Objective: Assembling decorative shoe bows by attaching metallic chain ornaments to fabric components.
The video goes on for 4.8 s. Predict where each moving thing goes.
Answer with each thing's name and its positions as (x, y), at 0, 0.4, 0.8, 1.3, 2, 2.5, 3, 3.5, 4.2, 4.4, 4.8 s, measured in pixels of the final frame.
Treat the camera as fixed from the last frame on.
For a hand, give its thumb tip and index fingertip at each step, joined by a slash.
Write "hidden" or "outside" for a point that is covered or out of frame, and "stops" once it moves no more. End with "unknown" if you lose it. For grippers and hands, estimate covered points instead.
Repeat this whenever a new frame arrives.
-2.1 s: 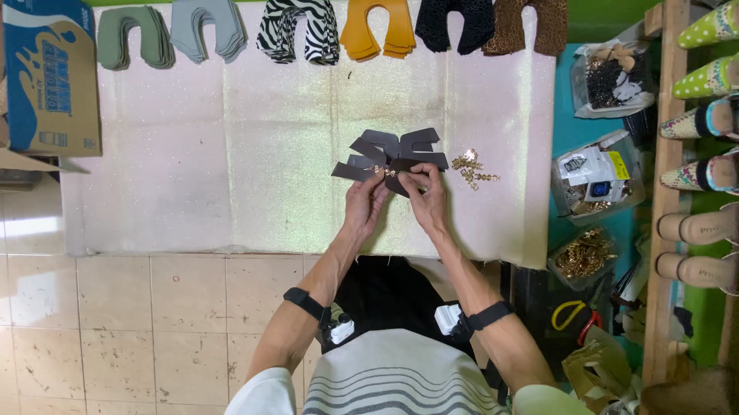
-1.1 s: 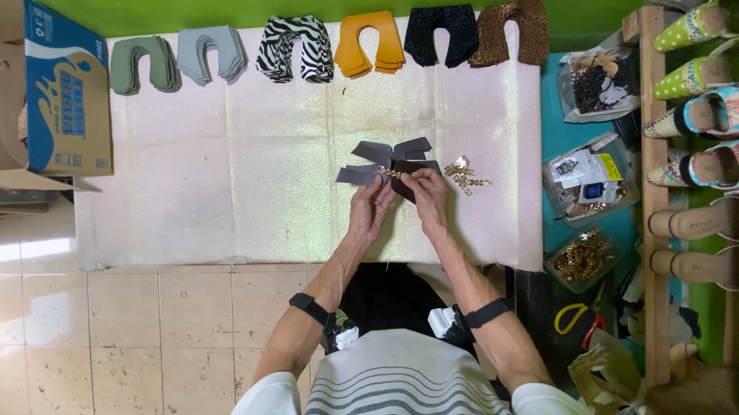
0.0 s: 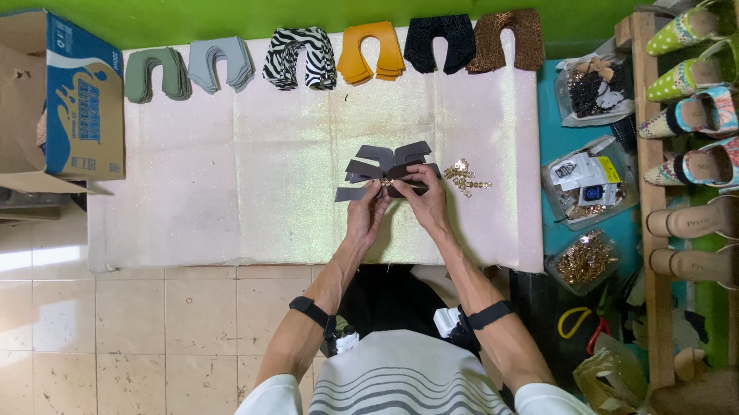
dark H-shaped fabric bow piece: (386, 183) (389, 177) (383, 177) (338, 173) (228, 168) (222, 174) (214, 168) (202, 142) (187, 123) stops
gold chain ornament: (386, 182) (390, 177) (383, 177) (337, 172) (229, 164) (222, 174) (213, 168) (201, 142) (188, 123) stops
left hand: (375, 183)/(379, 183) (380, 176)/(381, 173) (372, 177)/(375, 174) (315, 173)/(321, 169) (194, 169)/(207, 161) (187, 169)/(198, 167) (184, 183)/(178, 167) (166, 153)/(159, 141) (231, 148)/(229, 133) (278, 156)/(281, 143) (360, 175)/(358, 155)
right hand: (397, 184)/(408, 170) (395, 190)/(402, 188) (391, 182)/(389, 184) (340, 175)/(340, 179) (228, 132)/(225, 146) (227, 147)/(232, 141) (213, 173)/(219, 155) (200, 147)/(205, 137) (262, 146)/(275, 141) (336, 156)/(346, 151) (470, 184)/(478, 174)

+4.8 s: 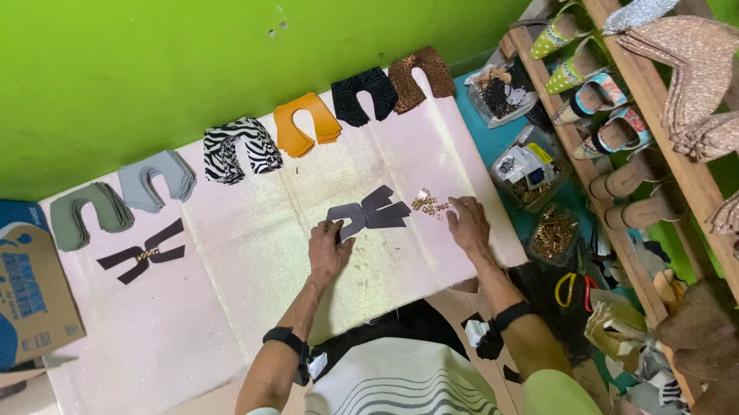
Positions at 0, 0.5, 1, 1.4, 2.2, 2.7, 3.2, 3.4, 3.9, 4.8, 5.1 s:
dark H-shaped fabric bow piece: (360, 218) (373, 224) (369, 244) (370, 245) (364, 242) (362, 243) (348, 234) (347, 234) (349, 231) (352, 228) (352, 226)
gold chain ornament: (443, 207) (450, 193) (374, 242) (368, 246) (363, 240) (358, 243) (345, 234) (344, 233) (347, 229) (351, 226) (352, 225)
left hand: (351, 241)/(342, 223) (365, 251)/(358, 236) (362, 270)/(349, 254) (364, 268)/(357, 255) (352, 259)/(348, 247) (341, 256)/(352, 245) (330, 245)/(340, 234) (331, 241)/(338, 233) (333, 236)/(339, 230) (337, 232)/(345, 227) (338, 232)/(346, 228)
right hand: (448, 213)/(450, 202) (458, 198)/(464, 195) (383, 246)/(383, 243) (378, 249)/(377, 245) (373, 246)/(371, 239) (372, 248)/(368, 241) (358, 239)/(353, 231) (358, 239)/(352, 231) (361, 229)/(364, 225) (365, 228)/(360, 226) (365, 223)/(361, 227)

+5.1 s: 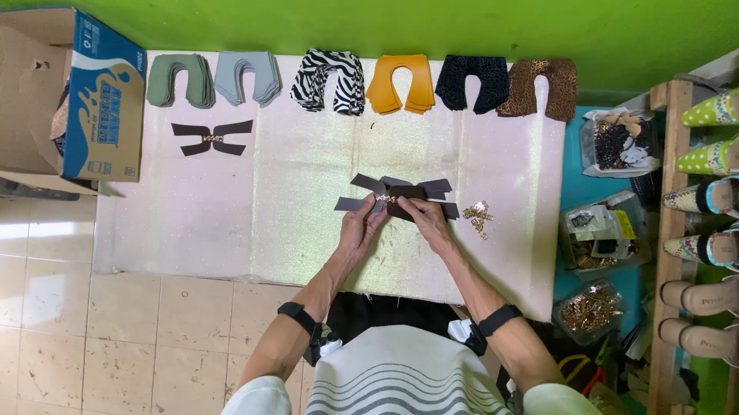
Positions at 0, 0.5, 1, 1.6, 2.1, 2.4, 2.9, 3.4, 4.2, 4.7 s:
dark H-shaped fabric bow piece: (387, 199) (388, 200) (386, 198) (386, 196) (386, 198) (374, 200) (338, 220) (362, 234) (271, 206) (206, 172)
gold chain ornament: (387, 198) (388, 200) (386, 197) (386, 195) (386, 198) (374, 199) (340, 219) (362, 234) (273, 204) (207, 172)
left hand: (370, 199)/(380, 199) (372, 199)/(380, 199) (370, 196)/(380, 196) (373, 192)/(381, 196) (373, 196)/(379, 196) (361, 199)/(367, 197) (330, 209)/(332, 200) (353, 235)/(349, 247) (217, 209)/(233, 206) (158, 170)/(171, 169)
right hand: (400, 202)/(395, 204) (403, 199)/(397, 203) (401, 197)/(395, 203) (398, 193)/(400, 200) (392, 201)/(389, 205) (380, 203)/(378, 207) (372, 189)/(375, 202) (373, 206)/(372, 202) (295, 186)/(294, 181) (218, 158)/(227, 148)

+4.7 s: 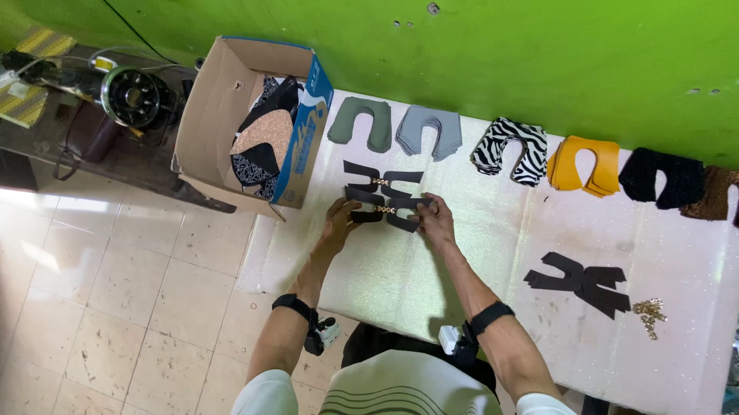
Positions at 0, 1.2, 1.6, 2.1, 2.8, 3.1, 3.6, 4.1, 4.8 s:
dark H-shaped fabric bow piece: (385, 210) (378, 191) (379, 191) (378, 178) stops
gold chain ornament: (385, 210) (379, 192) (379, 192) (377, 178) stops
dark H-shaped fabric bow piece: hidden hidden hidden hidden hidden (588, 275) (606, 286) (605, 285) (577, 284)
gold chain ornament: hidden hidden hidden hidden hidden hidden (689, 332) (672, 308) (614, 289)
left hand: (353, 202)/(356, 202) (348, 183)/(349, 175) (346, 186)/(345, 176) (342, 196)/(343, 187) (437, 215)/(439, 208) (544, 253)/(544, 242) (595, 306)/(608, 267) (589, 307)/(592, 271) (563, 283)/(560, 291)
right hand: (420, 205)/(424, 195) (406, 185)/(411, 177) (406, 185)/(413, 176) (426, 195)/(434, 184) (527, 241)/(533, 231) (640, 294)/(642, 288) (694, 331)/(695, 330) (685, 317)/(686, 306) (625, 299)/(619, 290)

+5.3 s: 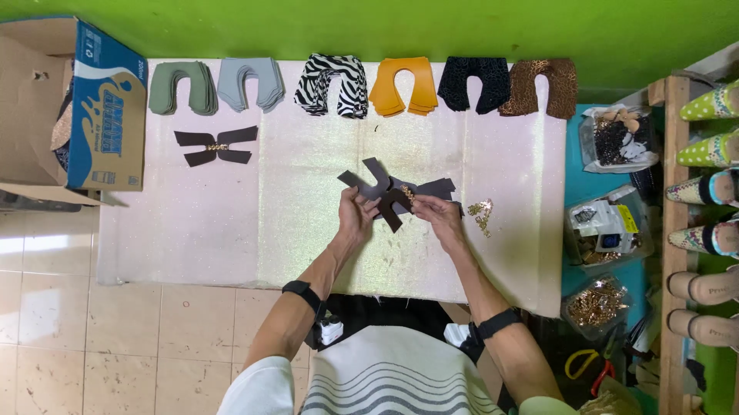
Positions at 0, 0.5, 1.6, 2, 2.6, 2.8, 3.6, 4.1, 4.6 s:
gold chain ornament: (408, 193) (393, 192) (392, 190) (390, 190) (388, 190) (387, 189) (385, 183) (385, 184) (379, 190)
left hand: (358, 187)/(366, 190) (367, 178)/(381, 174) (386, 194)/(388, 181) (387, 192)/(389, 181) (378, 188)/(380, 180) (375, 185)/(378, 179) (375, 183)/(376, 176) (375, 182)/(379, 180) (367, 181)/(373, 182)
right hand: (416, 205)/(414, 198) (404, 202)/(401, 198) (402, 200)/(400, 196) (401, 201)/(399, 195) (404, 199)/(403, 194) (407, 200)/(403, 197) (395, 188)/(391, 188) (396, 188)/(391, 188) (390, 196)/(392, 199)

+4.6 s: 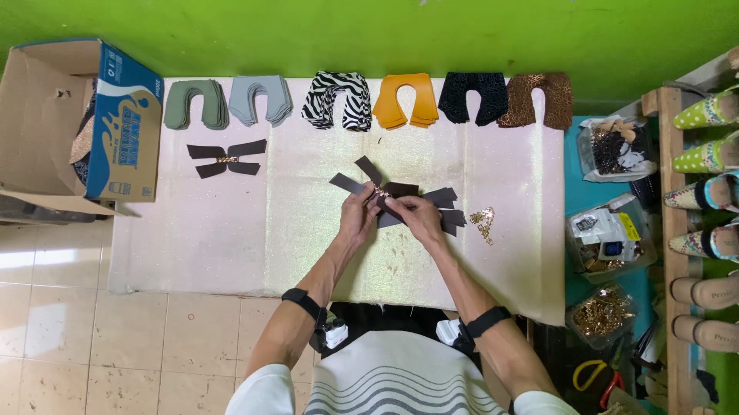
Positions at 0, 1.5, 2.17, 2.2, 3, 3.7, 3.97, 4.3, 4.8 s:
dark H-shaped fabric bow piece: (380, 194) (370, 204) (323, 213) (319, 211) (249, 173) (251, 180) (248, 176) (240, 164) (213, 157)
gold chain ornament: (381, 193) (372, 201) (325, 210) (320, 208) (250, 173) (250, 180) (248, 176) (243, 164) (213, 158)
left hand: (370, 184)/(375, 185) (367, 199)/(366, 203) (286, 212)/(291, 213) (279, 212)/(285, 213) (172, 159)/(163, 139) (187, 183)/(181, 165) (190, 177)/(182, 159) (215, 170)/(206, 155) (298, 187)/(302, 175)
right hand: (392, 199)/(393, 202) (370, 213)/(371, 210) (302, 188)/(302, 185) (297, 189)/(297, 185) (209, 173)/(217, 166) (207, 179)/(211, 165) (220, 176)/(227, 159) (258, 174)/(268, 165) (357, 191)/(366, 189)

